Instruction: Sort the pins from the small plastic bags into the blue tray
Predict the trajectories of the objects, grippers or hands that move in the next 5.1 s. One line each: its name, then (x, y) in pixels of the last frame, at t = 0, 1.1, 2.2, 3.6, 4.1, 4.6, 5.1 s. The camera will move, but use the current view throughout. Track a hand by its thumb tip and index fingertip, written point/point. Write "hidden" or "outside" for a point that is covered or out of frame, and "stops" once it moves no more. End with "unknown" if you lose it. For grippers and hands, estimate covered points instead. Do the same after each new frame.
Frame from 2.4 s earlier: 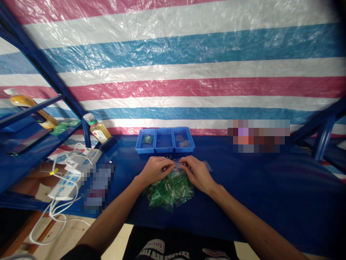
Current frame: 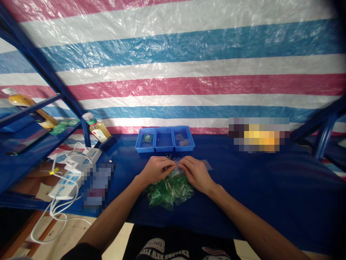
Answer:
left hand: (175, 168)/(175, 167) (160, 146)/(161, 142) (171, 165)/(172, 164) (176, 169)/(173, 168) (177, 170)/(173, 171) (175, 169)/(172, 169) (176, 170)/(171, 172)
right hand: (181, 165)/(179, 169) (180, 165)/(179, 166) (177, 183)/(175, 179) (179, 169)/(180, 170) (180, 168)/(182, 171) (178, 169)/(186, 173) (178, 170)/(187, 175)

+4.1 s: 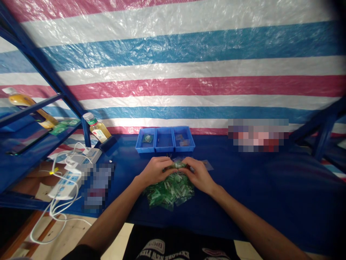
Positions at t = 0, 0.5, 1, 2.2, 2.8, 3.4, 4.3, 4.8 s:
small green bag of pins: (178, 165) (177, 166) (177, 167) (176, 165) (177, 158) (176, 164) (177, 167) (177, 167)
left hand: (177, 171)/(173, 171) (176, 169)/(173, 170) (176, 170)/(171, 173) (175, 168)/(169, 172) (170, 163)/(177, 160) (173, 165)/(176, 162) (176, 170)/(176, 168) (175, 170)/(176, 168)
right hand: (180, 168)/(182, 171) (178, 169)/(186, 173) (179, 170)/(187, 176) (180, 169)/(178, 158) (186, 163)/(180, 160) (184, 165)/(181, 165) (180, 169)/(178, 171) (180, 169)/(177, 168)

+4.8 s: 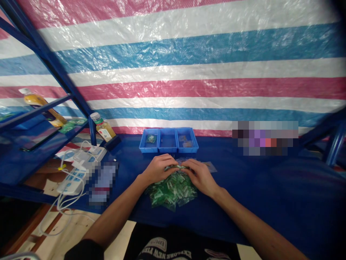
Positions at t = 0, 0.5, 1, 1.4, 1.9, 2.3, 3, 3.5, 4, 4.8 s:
small green bag of pins: (180, 168) (179, 168) (179, 168) (179, 168) (179, 166) (180, 162) (177, 163) (175, 159) (177, 161) (175, 156)
left hand: (179, 170)/(179, 168) (179, 172)/(179, 168) (179, 170)/(177, 171) (178, 169)/(177, 169) (178, 168)/(174, 172) (172, 162)/(178, 161) (177, 168)/(176, 166) (175, 164)/(177, 159) (173, 161)/(179, 157) (172, 157)/(171, 154)
right hand: (183, 169)/(180, 168) (183, 170)/(179, 165) (183, 168)/(182, 173) (182, 170)/(180, 170) (182, 170)/(179, 165) (187, 167)/(186, 169) (183, 169)/(181, 170) (185, 172)/(176, 168) (185, 169)/(178, 159) (185, 167)/(183, 165)

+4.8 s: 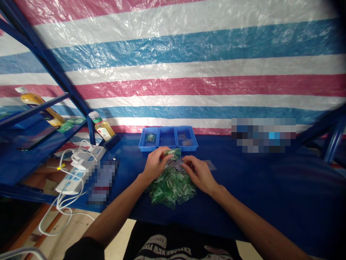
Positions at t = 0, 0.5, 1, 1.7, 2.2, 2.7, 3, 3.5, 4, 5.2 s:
small green bag of pins: (174, 155) (150, 137) stops
small green bag of pins: hidden hidden hidden hidden (179, 184) (177, 168) (179, 165) (181, 166) (182, 167) (180, 164)
left hand: (172, 156)/(170, 152) (149, 140)/(147, 143) (152, 142)/(153, 140) (164, 151)/(168, 151) (164, 151)/(167, 151) (174, 166)/(176, 160) (179, 169)/(178, 167) (179, 170)/(177, 168) (180, 171)/(177, 171) (179, 169)/(175, 169)
right hand: (184, 166)/(182, 163) (183, 168)/(181, 170) (183, 168)/(181, 170) (186, 184)/(170, 183) (180, 195)/(168, 186) (182, 170)/(179, 170) (184, 166)/(180, 166) (182, 168)/(180, 168) (183, 167)/(183, 172) (181, 168)/(181, 167)

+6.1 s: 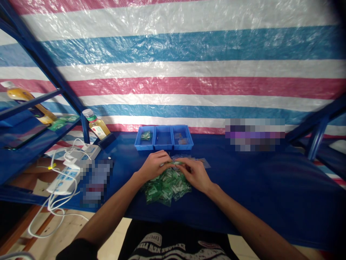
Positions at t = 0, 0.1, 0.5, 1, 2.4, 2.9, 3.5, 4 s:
small green bag of pins: (175, 163) (173, 163) (175, 156) (175, 161) (147, 136) stops
left hand: (174, 166)/(172, 166) (172, 162)/(174, 158) (173, 163)/(169, 162) (174, 166)/(174, 164) (157, 154)/(159, 155) (149, 158)/(151, 158) (152, 159)/(152, 159) (166, 161)/(166, 159)
right hand: (178, 166)/(175, 162) (181, 165)/(175, 162) (183, 166)/(178, 155) (180, 165)/(177, 164) (181, 164)/(178, 166) (180, 165)/(177, 166) (179, 165)/(176, 167) (179, 165)/(176, 164)

